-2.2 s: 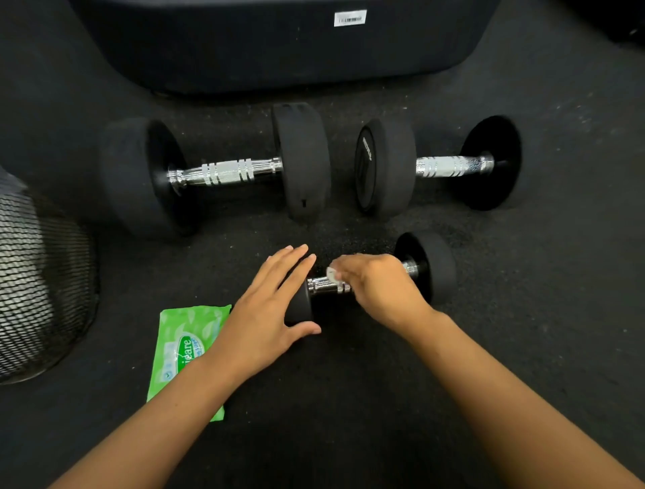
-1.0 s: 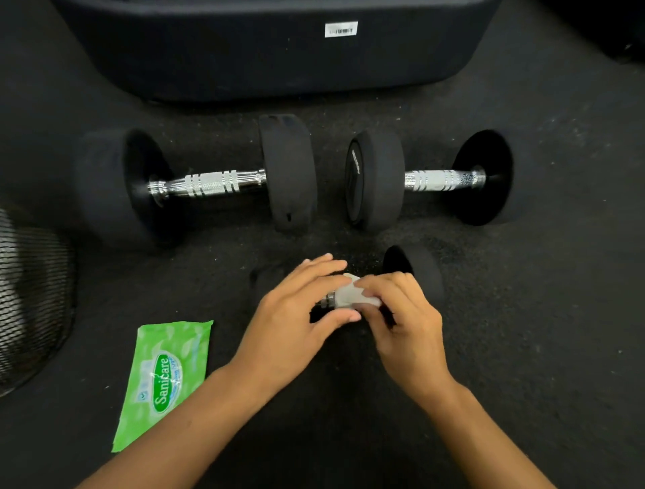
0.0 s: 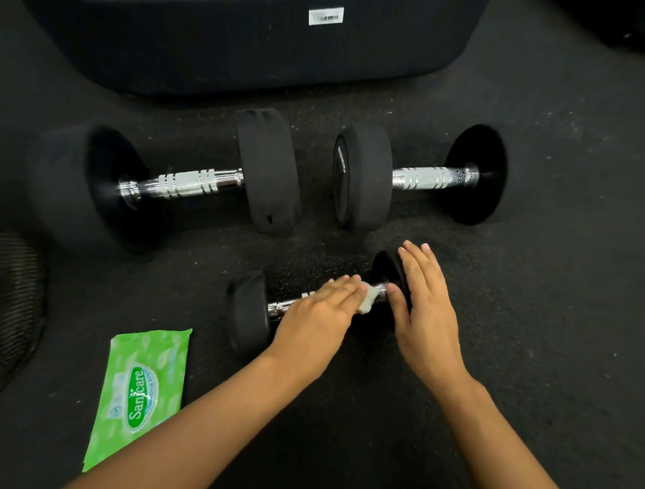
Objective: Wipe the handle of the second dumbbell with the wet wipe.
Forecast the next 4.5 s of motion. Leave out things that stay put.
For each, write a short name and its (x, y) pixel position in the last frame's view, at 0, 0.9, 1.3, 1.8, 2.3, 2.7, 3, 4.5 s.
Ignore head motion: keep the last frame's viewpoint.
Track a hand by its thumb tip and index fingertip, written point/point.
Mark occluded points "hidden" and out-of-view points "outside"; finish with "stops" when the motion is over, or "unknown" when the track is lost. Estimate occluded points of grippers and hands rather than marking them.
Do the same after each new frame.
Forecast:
white wet wipe: (368, 297) (381, 296) (382, 297) (376, 293) (377, 286) (377, 280) (378, 279) (381, 293)
left hand: (346, 315)/(360, 290) (377, 299)/(380, 293) (378, 296)/(383, 288) (360, 305)/(370, 281) (365, 305)/(378, 286) (384, 274)/(375, 289) (389, 275)/(379, 282) (372, 302)/(378, 283)

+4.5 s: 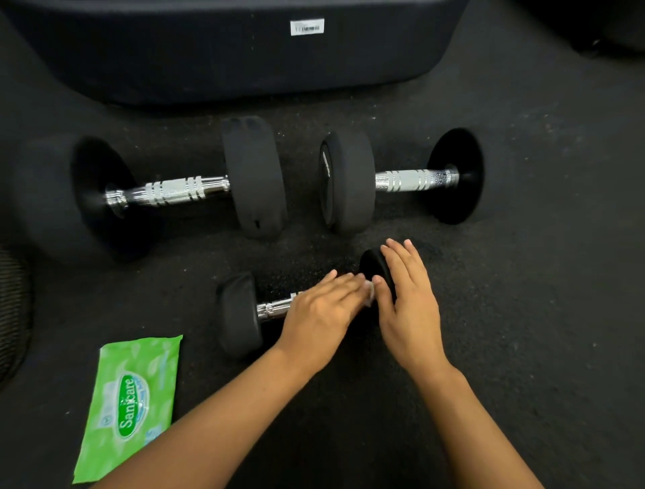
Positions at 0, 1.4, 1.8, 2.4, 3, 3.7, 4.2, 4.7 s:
white wet wipe: (369, 292) (359, 279) (358, 303) (366, 296) (364, 292) (364, 296) (365, 293) (338, 300)
left hand: (360, 302)/(365, 283) (361, 268)/(357, 277) (342, 313)/(353, 290) (360, 307)/(361, 292) (356, 305)/(358, 287) (327, 318)/(357, 283) (344, 299)/(373, 266) (306, 325)/(297, 264)
right hand: (377, 274)/(384, 243) (376, 274)/(384, 241) (378, 279)/(385, 247) (379, 283)/(388, 250) (377, 276)/(385, 244) (378, 277)/(383, 246) (374, 277)/(384, 245) (344, 311)/(344, 301)

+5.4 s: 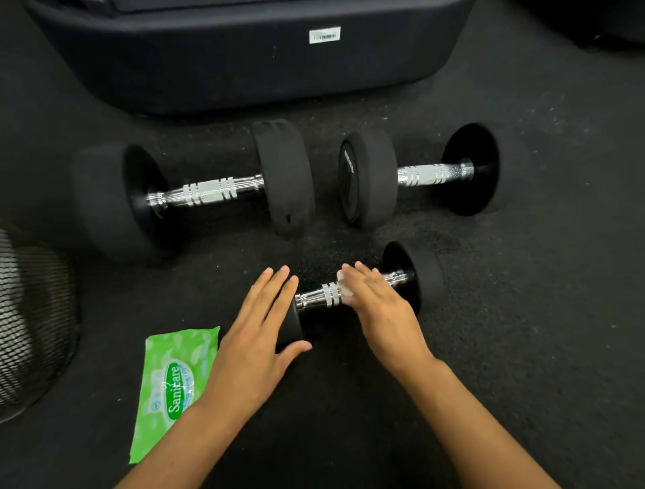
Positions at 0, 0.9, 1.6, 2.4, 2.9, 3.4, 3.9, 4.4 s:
white wet wipe: (345, 283) (320, 287) (301, 295) (305, 292) (307, 290) (310, 296) (320, 294) (322, 283)
right hand: (346, 295)/(339, 274) (323, 298)/(316, 282) (305, 304)/(298, 293) (299, 284)/(304, 293) (310, 284)/(309, 292) (314, 299)/(307, 287) (327, 303)/(318, 290) (326, 283)/(319, 281)

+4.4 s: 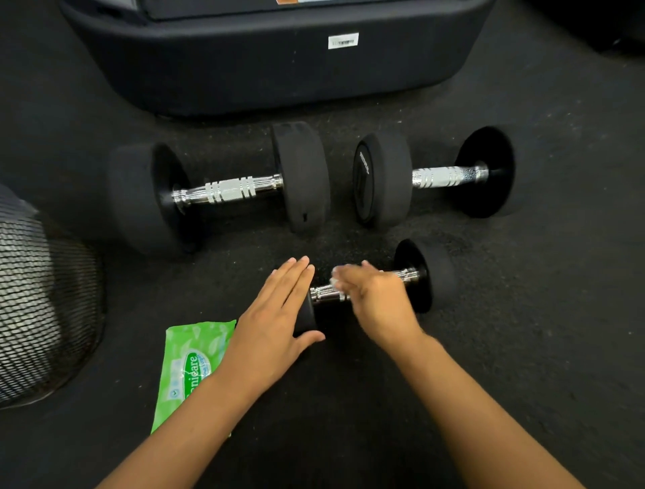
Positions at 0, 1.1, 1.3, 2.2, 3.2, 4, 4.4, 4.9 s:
white wet wipe: (336, 280) (354, 280) (344, 285) (384, 282) (409, 271) (405, 266) (407, 268) (395, 279)
left hand: (321, 336)/(308, 264) (323, 339)/(310, 266) (322, 340)/(309, 266) (381, 294)/(378, 284) (402, 284)/(406, 273) (400, 265)/(395, 264) (403, 284)/(407, 274) (378, 292)/(391, 273)
right hand: (340, 280)/(333, 278) (362, 284)/(353, 274) (354, 296)/(344, 283) (389, 286)/(392, 272) (418, 276)/(426, 241) stops

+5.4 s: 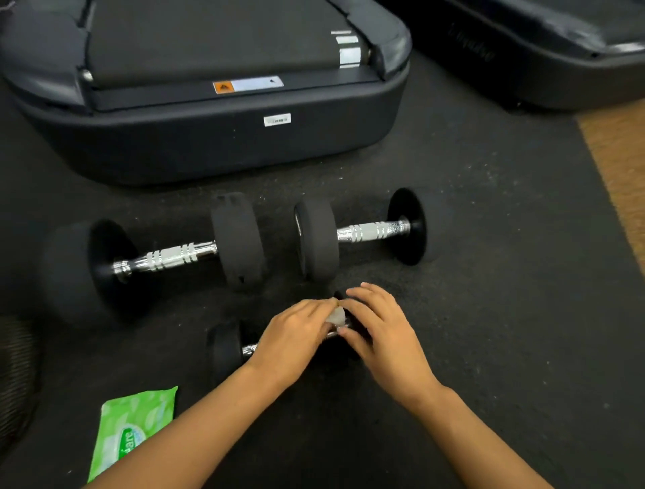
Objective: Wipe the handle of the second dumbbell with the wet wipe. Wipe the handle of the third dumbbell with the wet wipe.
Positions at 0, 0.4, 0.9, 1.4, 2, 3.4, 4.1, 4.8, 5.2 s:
white wet wipe: (337, 316) (337, 249) (354, 226) (341, 236) (338, 226) (334, 241) (341, 242) (333, 235) (340, 239)
left hand: (333, 324)/(334, 304) (346, 260)/(350, 211) (347, 252)/(334, 204) (349, 251)/(334, 207) (348, 253)/(336, 205) (348, 254)/(336, 207) (349, 253)/(333, 207) (348, 249)/(336, 202) (350, 250)/(337, 199)
right hand: (339, 327)/(339, 297) (343, 246)/(335, 240) (350, 231)/(353, 232) (347, 232)/(337, 228) (334, 225)/(344, 236) (342, 245)/(333, 230) (351, 243)/(340, 230) (337, 246)/(330, 230) (351, 247)/(338, 235)

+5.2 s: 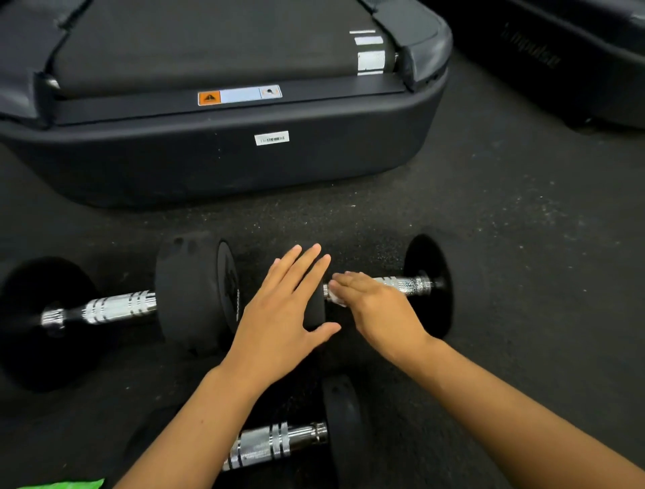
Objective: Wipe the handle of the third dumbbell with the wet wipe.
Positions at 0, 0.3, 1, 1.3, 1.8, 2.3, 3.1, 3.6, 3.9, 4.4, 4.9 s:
white wet wipe: (336, 295) (337, 296) (332, 280) (333, 281) (347, 294) (354, 292) (332, 292) (330, 284) (332, 286) (344, 280) (351, 294)
right hand: (349, 307)/(334, 289) (352, 307)/(338, 289) (336, 272)/(332, 280) (337, 273)/(331, 278) (353, 305)/(347, 284) (363, 301)/(354, 280) (339, 289)/(328, 282) (334, 282)/(326, 284) (335, 282)/(334, 291) (353, 271)/(345, 280) (366, 304)/(353, 282)

